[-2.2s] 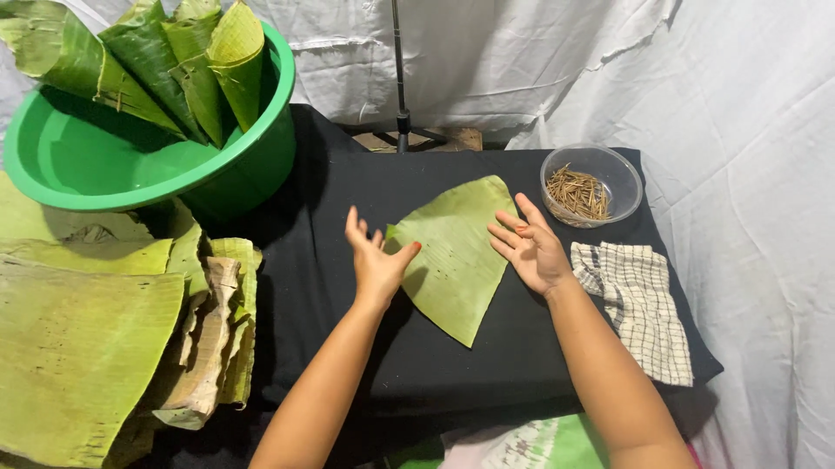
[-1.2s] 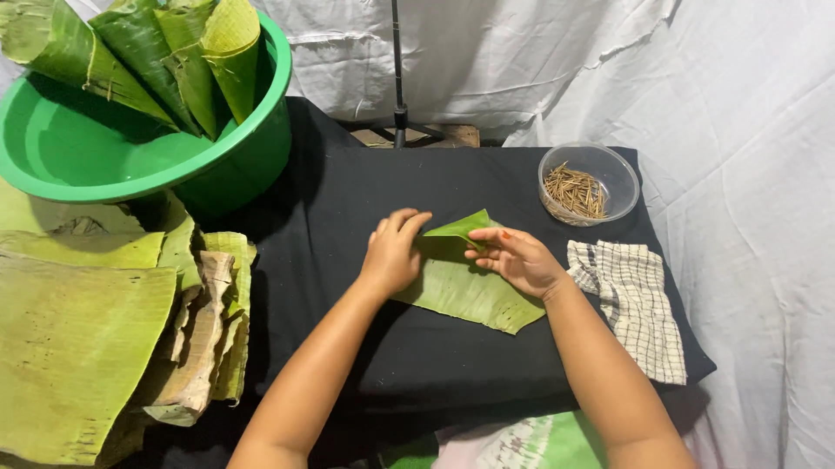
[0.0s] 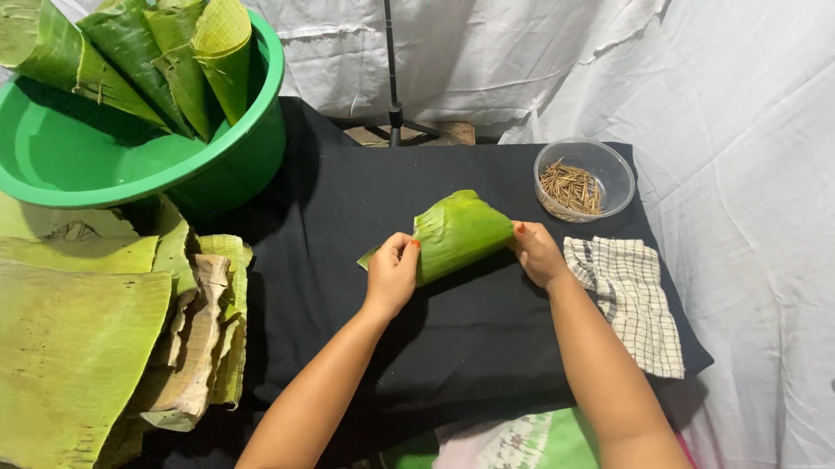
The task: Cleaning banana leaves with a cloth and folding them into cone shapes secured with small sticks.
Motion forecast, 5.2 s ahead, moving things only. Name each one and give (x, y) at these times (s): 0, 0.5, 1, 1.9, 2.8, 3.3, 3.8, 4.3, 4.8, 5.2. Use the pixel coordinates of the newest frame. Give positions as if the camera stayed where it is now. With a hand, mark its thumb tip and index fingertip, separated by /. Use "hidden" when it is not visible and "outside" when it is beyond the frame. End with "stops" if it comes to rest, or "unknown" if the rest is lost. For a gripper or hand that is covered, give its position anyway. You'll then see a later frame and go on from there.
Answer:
green banana leaf piece: (454, 237) (455, 250) (460, 284) (437, 257) (427, 258) (455, 263) (467, 302) (453, 303) (467, 235) (487, 215)
left hand: (414, 245)/(422, 252) (437, 262)/(431, 239) (390, 255)/(372, 227) (375, 239)/(363, 229) (406, 248)/(360, 221) (416, 243)/(421, 214) (425, 297)/(443, 241) (418, 327)/(434, 305) (419, 306)/(427, 273) (462, 288)/(450, 249)
right hand: (517, 217)/(488, 229) (499, 224)/(484, 241) (494, 225)/(488, 225) (449, 281)/(435, 265) (439, 299)/(418, 276) (448, 299)/(423, 284) (467, 292)/(446, 297) (459, 314)/(475, 329) (560, 167)/(543, 185) (546, 190)/(510, 176)

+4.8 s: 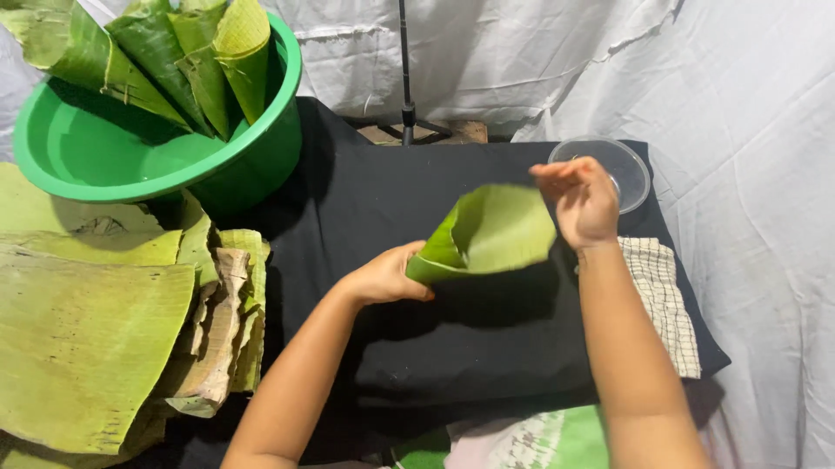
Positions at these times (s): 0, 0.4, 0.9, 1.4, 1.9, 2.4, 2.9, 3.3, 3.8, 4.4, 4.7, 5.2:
green banana leaf piece: (483, 234) (502, 215) (507, 210) (481, 193) (493, 207) (487, 208) (486, 199) (466, 162) (464, 156) (466, 154) (472, 137) (461, 140)
left hand: (433, 303)/(441, 271) (476, 287)/(465, 248) (481, 301)/(478, 264) (480, 282)/(467, 250) (481, 284)/(472, 264) (485, 292)/(478, 260) (482, 284)/(477, 260) (499, 252)/(490, 229) (455, 219)/(476, 201) (464, 212)/(480, 203) (466, 205)/(477, 189) (486, 205)/(483, 196)
right hand: (577, 167)/(560, 185) (562, 191)/(527, 177) (574, 190)/(512, 172) (542, 233)/(494, 182) (474, 277)/(453, 224) (466, 288)/(447, 229) (457, 285)/(443, 225) (468, 226)/(472, 189) (472, 212)/(482, 183) (489, 201)/(483, 183) (495, 199)/(498, 173) (497, 200)/(494, 185)

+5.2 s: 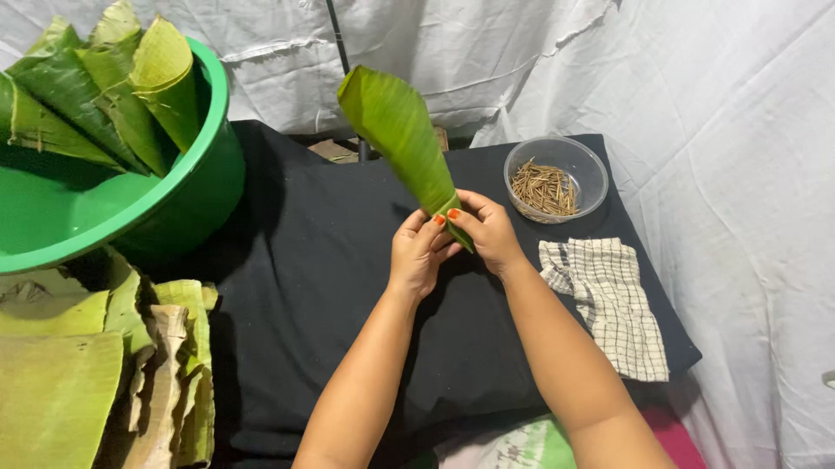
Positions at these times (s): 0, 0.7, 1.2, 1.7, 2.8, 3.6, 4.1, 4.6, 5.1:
green banana leaf piece: (408, 150) (441, 157) (462, 143) (477, 133) (496, 125) (478, 133) (483, 132) (486, 132) (476, 133)
left hand: (440, 217)/(438, 206) (473, 218)/(463, 216) (497, 202)/(486, 202) (497, 199)/(486, 196) (493, 200)/(482, 185) (487, 199)/(486, 192) stops
right hand: (452, 210)/(448, 194) (566, 162)/(561, 147) (548, 184)/(544, 180) (539, 187)/(540, 183) (517, 204)/(524, 199) (509, 194)/(514, 191) (507, 192)/(507, 194) (504, 195)/(502, 195) (507, 195)/(507, 190)

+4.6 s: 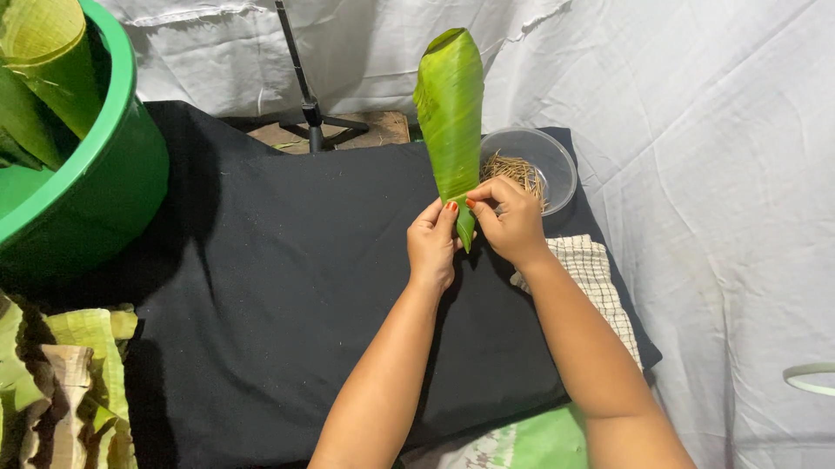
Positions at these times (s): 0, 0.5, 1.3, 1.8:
right hand: (471, 199)/(469, 199) (474, 198)/(475, 193) (477, 208)/(494, 200) (483, 203)/(496, 192)

